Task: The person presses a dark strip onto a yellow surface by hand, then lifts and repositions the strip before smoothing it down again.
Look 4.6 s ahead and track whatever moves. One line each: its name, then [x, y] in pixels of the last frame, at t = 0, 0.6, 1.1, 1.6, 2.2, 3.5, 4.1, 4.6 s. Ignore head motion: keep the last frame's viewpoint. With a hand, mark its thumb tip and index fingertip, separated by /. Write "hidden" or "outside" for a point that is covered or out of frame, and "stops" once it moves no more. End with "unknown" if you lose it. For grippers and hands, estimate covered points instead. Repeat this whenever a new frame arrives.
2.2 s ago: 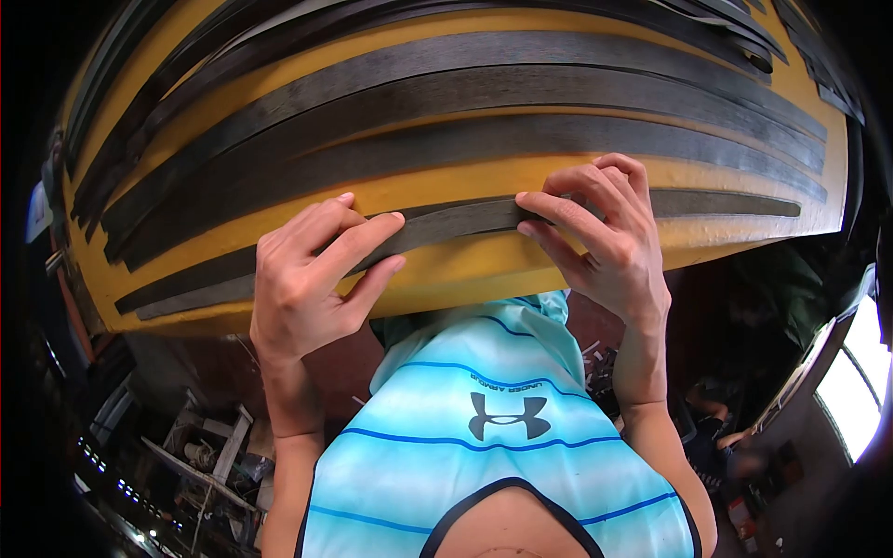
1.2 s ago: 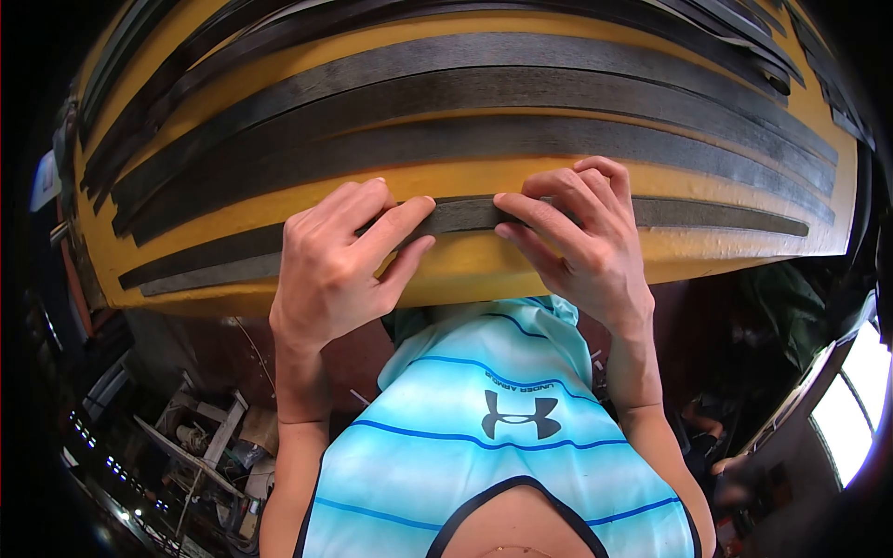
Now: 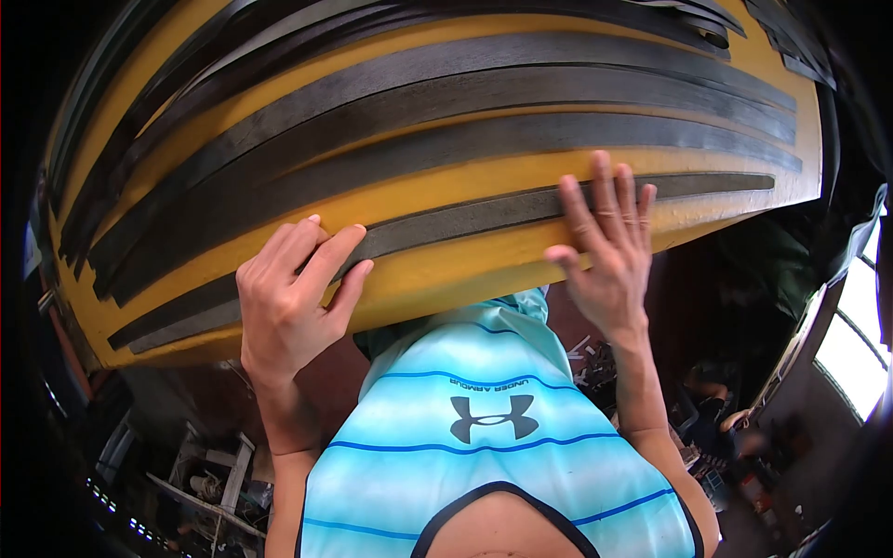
long dark two-layer strip: [449, 222] [476, 213] [449, 230] [491, 216] [488, 217] [477, 219] [466, 220] [460, 222]
left hand: [354, 262]/[354, 235] [336, 271]/[339, 228] [334, 280]/[336, 254] [356, 285]/[353, 245] [366, 283]/[360, 233] [376, 276]/[380, 231] stops
right hand: [535, 260]/[551, 179] [427, 250]/[422, 210] [529, 226]/[530, 194] [596, 213]/[598, 185] [567, 220]/[564, 190] [548, 216]/[544, 193] [519, 226]/[514, 201] [505, 230]/[498, 204]

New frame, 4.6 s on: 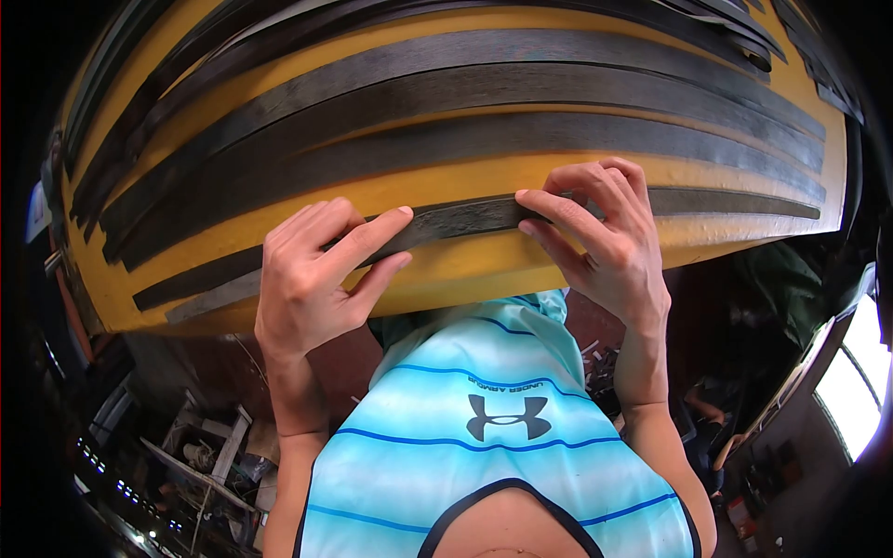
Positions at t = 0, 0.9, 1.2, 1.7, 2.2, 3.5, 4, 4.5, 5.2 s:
long dark two-layer strip: [486, 213] [460, 219] [454, 218] [451, 221] [530, 208] [520, 210] [524, 210] [531, 208] [524, 207]
left hand: [390, 257]/[404, 213] [395, 252]/[409, 210] [399, 250]/[408, 215] [401, 249]/[408, 211] [403, 249]/[412, 213] [328, 269]/[333, 239] [325, 280]/[311, 242] [341, 286]/[336, 231] [332, 281]/[339, 230]
right hand: [531, 226]/[527, 199] [487, 235]/[480, 209] [479, 236]/[473, 209] [475, 235]/[465, 209] [465, 290]/[474, 199] [560, 225]/[559, 197] [603, 216]/[605, 182] [609, 227]/[615, 183] [584, 224]/[588, 185]

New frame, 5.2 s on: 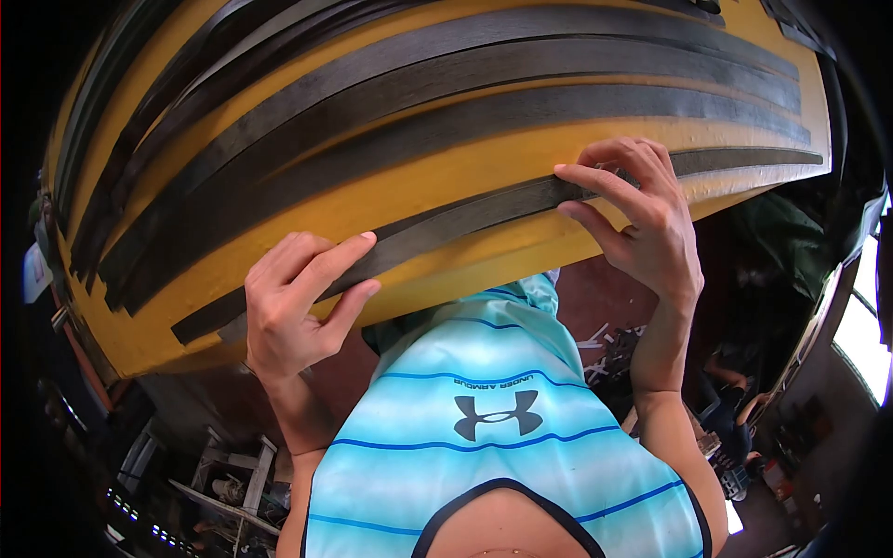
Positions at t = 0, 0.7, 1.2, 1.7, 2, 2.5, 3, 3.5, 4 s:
long dark two-layer strip: [513, 201] [505, 205] [490, 209] [480, 211] [475, 213] [518, 201] [531, 196] [542, 193] [567, 188]
left hand: [359, 286]/[363, 240] [361, 283]/[364, 239] [359, 280]/[362, 238] [359, 277]/[362, 234] [360, 277]/[363, 232] [370, 280]/[371, 238] [370, 278]/[363, 235] [339, 284]/[337, 253] [305, 297]/[290, 276]
right hand: [567, 208]/[565, 174] [541, 215]/[538, 179] [512, 224]/[509, 189] [496, 224]/[492, 194] [487, 226]/[483, 197] [550, 218]/[549, 164] [572, 208]/[569, 173] [600, 196]/[601, 164] [610, 197]/[611, 165]

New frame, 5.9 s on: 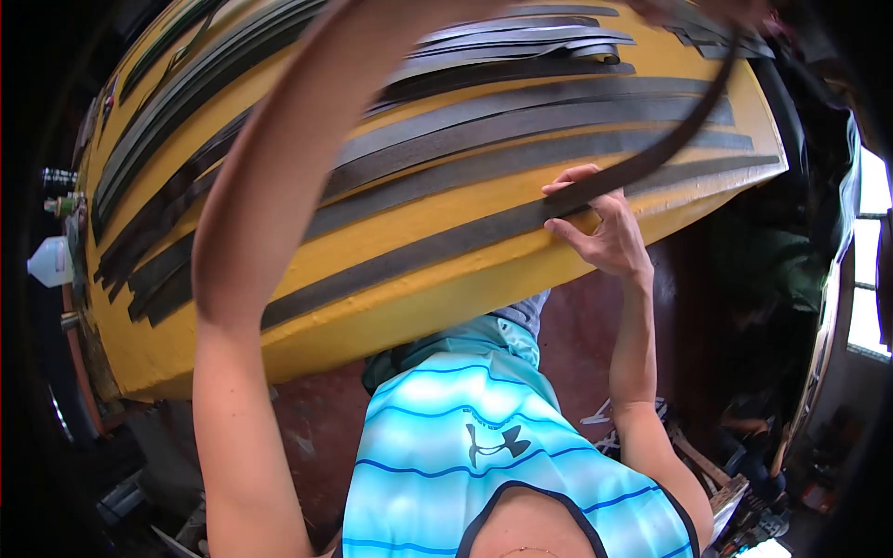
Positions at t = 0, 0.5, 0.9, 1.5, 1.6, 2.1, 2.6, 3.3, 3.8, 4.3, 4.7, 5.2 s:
long dark two-layer strip: [544, 211] [564, 206] [557, 221] [560, 220] [558, 220] [553, 222] [547, 230] [546, 223] [544, 222] [537, 222] [532, 223] [516, 230]
left hand: outside [247, 332]/[224, 263] [320, 347]/[311, 306] [304, 345]/[302, 312] [305, 342]/[306, 307] [309, 344]/[310, 304] [299, 357]/[302, 314] [303, 340]/[308, 300] [303, 344]/[305, 297] [305, 342]/[308, 294] stops
right hand: [546, 227]/[548, 194] [590, 221]/[578, 197] [606, 222]/[595, 199] [601, 223]/[589, 200] [598, 223]/[588, 199] [590, 227]/[582, 204] [587, 231]/[579, 210] [579, 226]/[572, 204] [575, 228]/[568, 207] [564, 231]/[555, 209] [556, 229]/[553, 210] [539, 240]/[529, 219]

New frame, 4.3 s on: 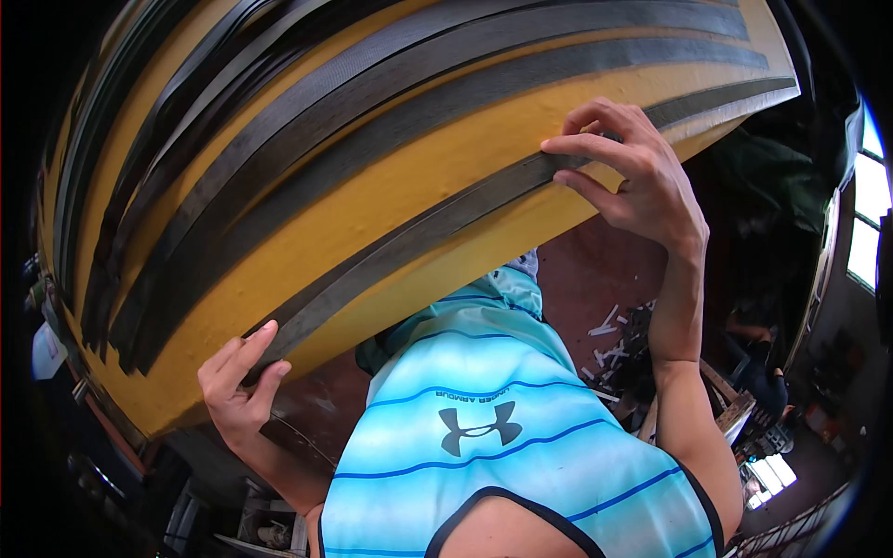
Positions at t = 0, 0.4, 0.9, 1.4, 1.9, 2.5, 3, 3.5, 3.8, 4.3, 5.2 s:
long dark two-layer strip: [527, 173] [521, 176] [500, 188] [493, 191] [467, 205] [463, 207] [465, 206] [443, 219] [456, 213] [452, 218] [429, 228]
left hand: [281, 366]/[265, 321] [282, 366]/[267, 319] [284, 366]/[269, 318] [284, 368]/[272, 319] [283, 365]/[270, 316] [286, 366]/[274, 318] [287, 363]/[275, 315] [284, 362]/[271, 315] [289, 360]/[277, 311] [291, 359]/[278, 310] [295, 351]/[283, 305]
right hand: [563, 176]/[549, 151] [553, 175]/[546, 151] [532, 192]/[516, 169] [526, 193]/[512, 171] [500, 211]/[477, 190] [498, 210]/[475, 189] [499, 208]/[480, 189] [448, 237]/[425, 218] [456, 236]/[428, 220] [438, 248]/[418, 232] [421, 253]/[403, 237]

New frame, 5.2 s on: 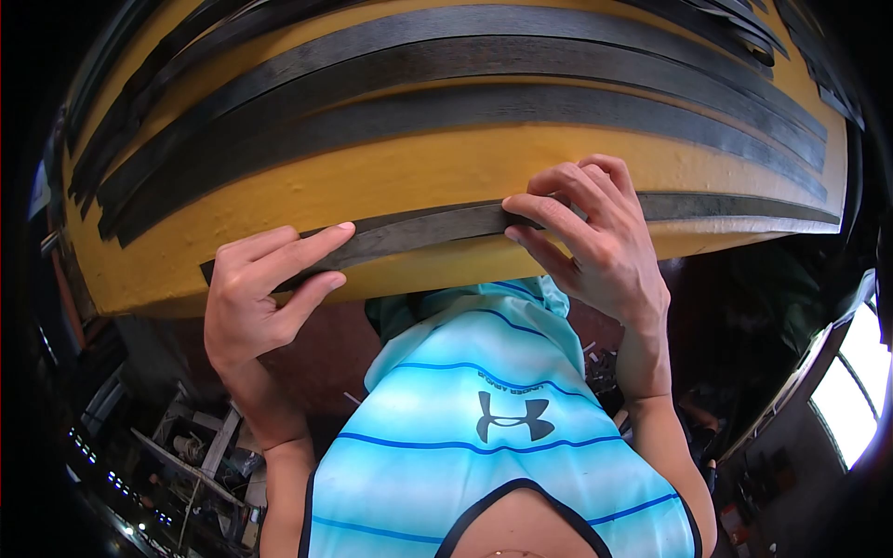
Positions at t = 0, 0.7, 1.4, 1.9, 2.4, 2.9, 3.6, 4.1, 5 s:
long dark two-layer strip: [547, 211] [536, 212] [510, 212] [555, 200] [569, 200] [557, 200] [545, 200] [535, 199] [508, 202]
left hand: [332, 279]/[349, 223] [331, 273]/[345, 223] [334, 271]/[348, 218] [391, 247]/[427, 200] [354, 252]/[375, 214] [353, 251]/[377, 222] [356, 250]/[377, 221] [354, 247]/[378, 219] [356, 243]/[383, 214]
right hand: [517, 230]/[513, 207] [483, 233]/[478, 211] [449, 242]/[442, 208] [549, 216]/[550, 186] [545, 222]/[540, 189] [522, 221]/[518, 188] [490, 228]/[480, 197] [482, 227]/[472, 196] [438, 232]/[426, 202]

